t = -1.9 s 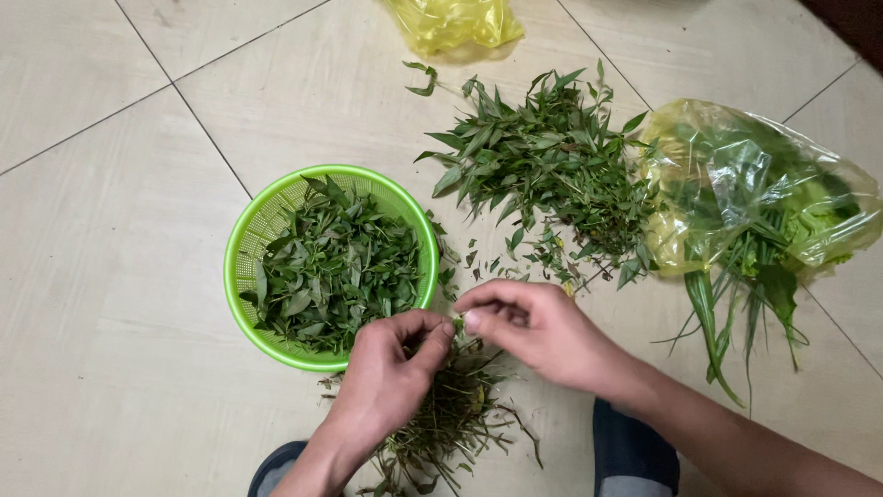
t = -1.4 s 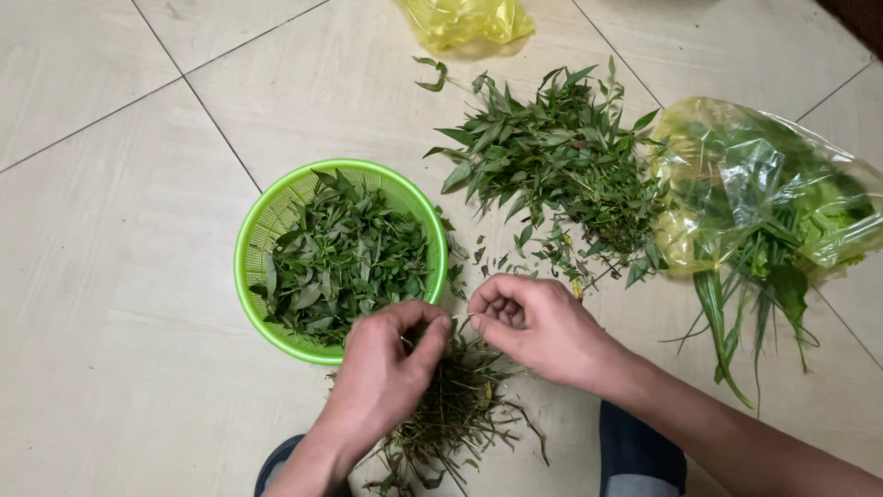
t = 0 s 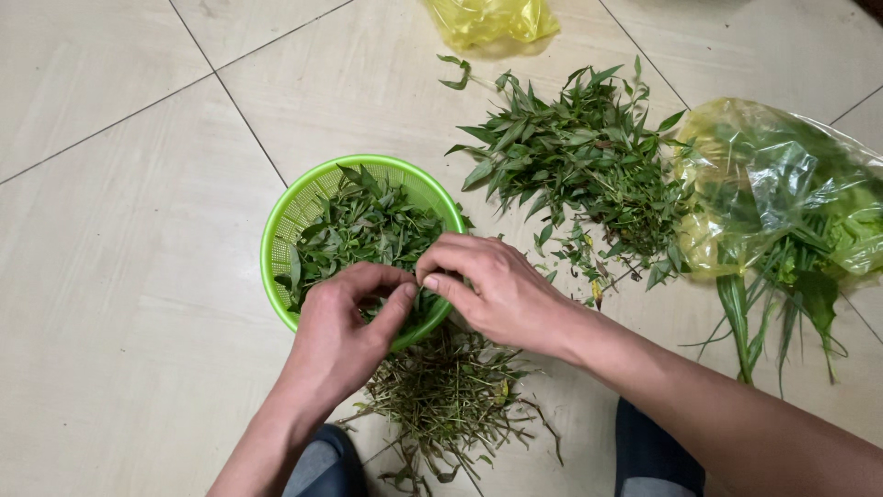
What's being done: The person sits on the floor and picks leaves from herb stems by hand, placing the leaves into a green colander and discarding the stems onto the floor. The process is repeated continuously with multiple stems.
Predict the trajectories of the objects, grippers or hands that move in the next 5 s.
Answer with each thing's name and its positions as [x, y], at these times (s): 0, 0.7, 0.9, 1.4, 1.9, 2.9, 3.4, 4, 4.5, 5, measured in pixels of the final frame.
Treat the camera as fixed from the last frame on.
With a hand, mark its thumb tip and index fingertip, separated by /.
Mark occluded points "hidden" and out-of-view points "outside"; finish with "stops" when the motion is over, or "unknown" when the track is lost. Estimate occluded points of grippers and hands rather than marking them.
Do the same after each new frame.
short leafy herb stem: [418, 289] [415, 299] [421, 295] [436, 273] [423, 289] hidden hidden hidden hidden hidden
long leafy herb stem: hidden hidden hidden hidden hidden hidden [588, 237] [466, 287] [430, 308] [420, 308]
left hand: [410, 289]/[417, 283] [398, 300]/[398, 312] [360, 270]/[365, 264] [405, 272]/[416, 258] [407, 295]/[412, 304] [372, 279]/[370, 253] [400, 286]/[403, 266] [446, 316]/[458, 275] [429, 312]/[437, 321] [417, 298]/[420, 315]
right hand: [431, 275]/[419, 282] [430, 302]/[421, 305] [448, 279]/[434, 285] [455, 267]/[447, 281] [443, 294]/[437, 300] [550, 233]/[544, 207] [596, 247]/[602, 228] [487, 302]/[468, 268] [495, 286]/[457, 305] [531, 254]/[518, 286]

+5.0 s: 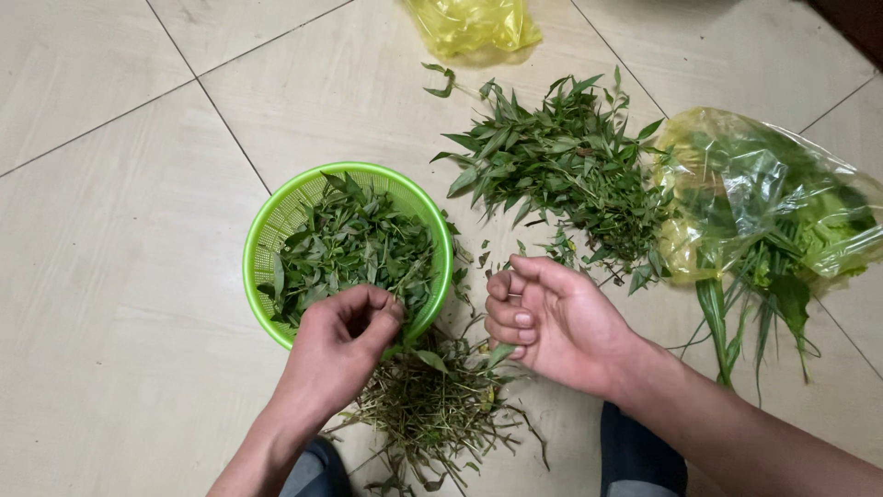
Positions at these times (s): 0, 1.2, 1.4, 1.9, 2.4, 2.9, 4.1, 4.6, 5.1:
long leafy herb stem: [404, 318] [404, 303] [408, 300] [418, 301] [416, 293] [419, 304] [424, 309] [421, 308] [440, 307]
left hand: [401, 308]/[404, 324] [391, 320]/[402, 334] [398, 324]/[405, 333] [407, 327]/[418, 337] [411, 301]/[413, 301] [369, 289]/[376, 287] [416, 314]/[420, 319] [406, 314]/[412, 320] [344, 280]/[348, 264]
right hand: [515, 263]/[501, 295] [434, 286]/[421, 272] [434, 272]/[424, 264] [433, 268]/[425, 264] [418, 288]/[413, 286] [434, 274]/[418, 274] [433, 283]/[416, 297] [434, 293]/[414, 303] [448, 269]/[443, 284]

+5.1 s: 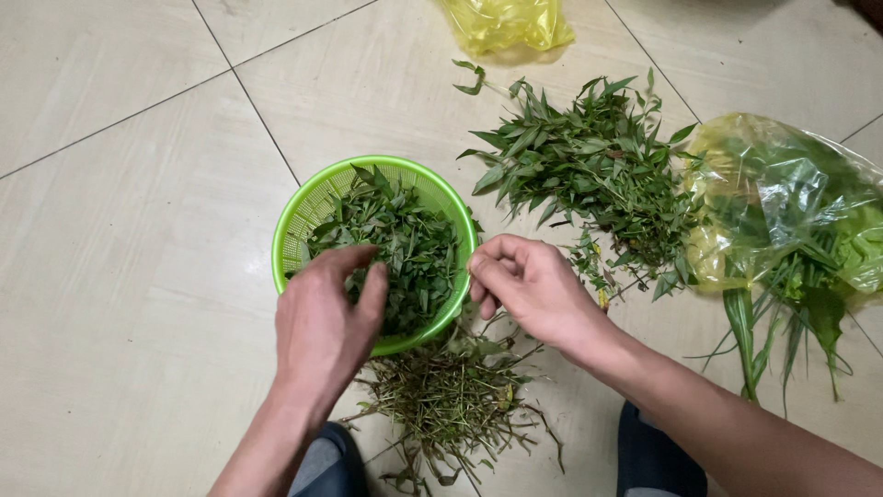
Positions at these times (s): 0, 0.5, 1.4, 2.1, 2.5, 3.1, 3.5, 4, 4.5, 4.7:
long leafy herb stem: [466, 301] [469, 299] [463, 315] [463, 294] [454, 308] [447, 306] [451, 308] [452, 305] [460, 282] [457, 285]
left hand: [374, 270]/[377, 254] [459, 308]/[466, 321] [404, 282]/[417, 280] [457, 311]/[460, 312] [449, 306]/[447, 324] [407, 280]/[420, 273] [442, 321]/[445, 328] [417, 296]/[425, 309] [439, 306]/[454, 296] [449, 315]/[455, 321]
right hand: [476, 264]/[470, 278] [477, 268]/[473, 273] [468, 279]/[460, 293] [478, 256]/[466, 270] [457, 298]/[449, 292] [467, 273]/[465, 275] [462, 292]/[458, 276] [464, 284]/[455, 264] [470, 266]/[465, 245] [468, 268]/[463, 249]

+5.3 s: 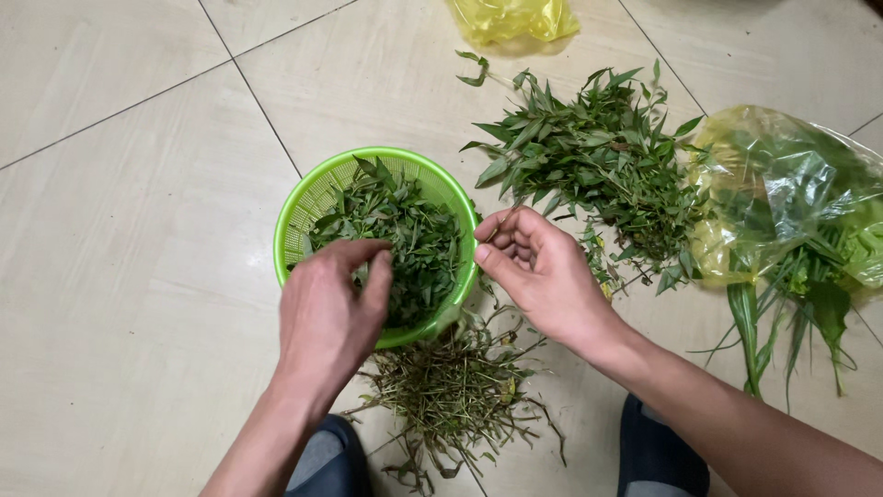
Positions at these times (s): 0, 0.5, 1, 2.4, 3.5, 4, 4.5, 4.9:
long leafy herb stem: [469, 276] [467, 280] [462, 276] [456, 260] hidden hidden hidden hidden
left hand: [383, 264]/[393, 257] [454, 310]/[458, 319] [439, 307]/[449, 324] [431, 282]/[437, 289] [330, 231]/[311, 189] [333, 261]/[299, 212] [367, 277]/[362, 247] [371, 285]/[377, 266]
right hand: [483, 251]/[482, 231] [480, 251]/[476, 234] [466, 259]/[462, 247] [476, 253]/[470, 239] [453, 393]/[448, 362] [624, 241]/[615, 234] [646, 226]/[637, 208] [698, 205]/[694, 179]

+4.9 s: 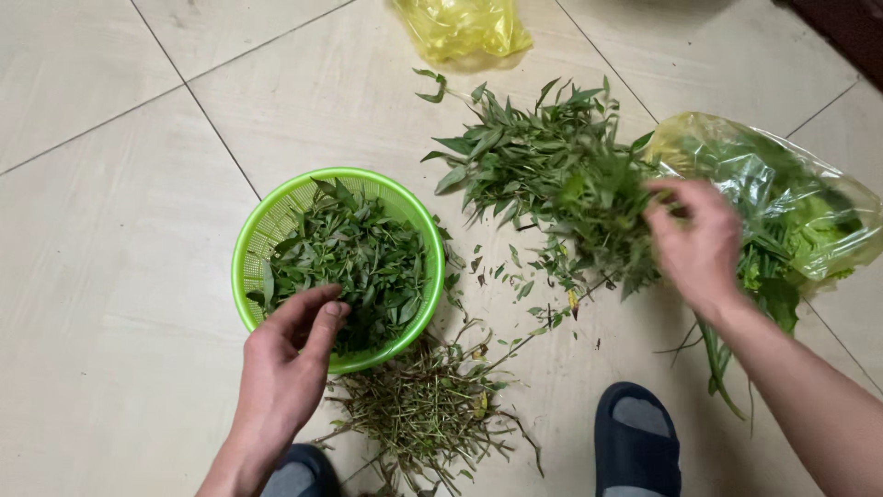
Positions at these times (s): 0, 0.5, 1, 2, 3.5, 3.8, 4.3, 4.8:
tangled bunch of leafy herbs: [610, 200] [677, 161] [619, 218] [617, 230] stops
small herb sprig: hidden hidden hidden hidden [460, 301] [457, 295] [437, 310] [433, 328]
left hand: [335, 309]/[342, 289] [349, 313]/[357, 296] [361, 323]/[370, 303] [368, 328]/[377, 317] [351, 293]/[355, 292] [374, 294]/[382, 281] [421, 308]/[416, 298] [362, 278]/[373, 277]
right hand: [652, 210]/[647, 186] [830, 150]/outside [664, 233]/[662, 225] [545, 237]/[541, 239] [476, 300]/[467, 307] [465, 300]/[459, 300] [451, 317]/[446, 321] [445, 329]/[438, 333]

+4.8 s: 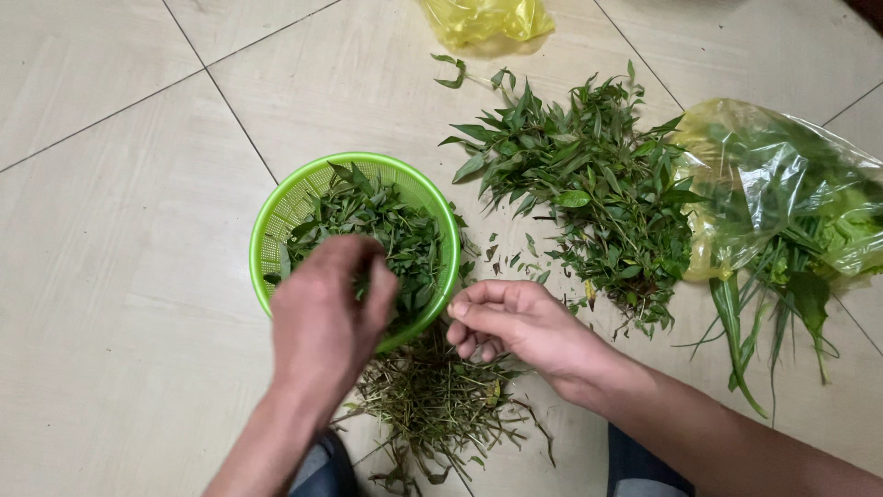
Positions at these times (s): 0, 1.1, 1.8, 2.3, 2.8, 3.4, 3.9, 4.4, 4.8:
thin herb stem with sparse leaves: hidden hidden [561, 280] [537, 290] [521, 297] [520, 312] [517, 309] [511, 302] [509, 305]
left hand: [376, 263]/[387, 262] [398, 295]/[393, 270] [540, 294]/[541, 287] [487, 310]/[498, 306] [464, 312]/[473, 320] [485, 338]/[492, 343] [492, 332]/[494, 368] [499, 336]/[502, 342] [498, 340]/[493, 364]
right hand: [458, 315]/[451, 319] [629, 259]/[632, 255] [571, 286]/[562, 265] [583, 293]/[565, 279] [585, 283]/[558, 257] [572, 278]/[549, 252] [586, 281]/[547, 253] [599, 281]/[577, 246] [532, 256]/[512, 253]

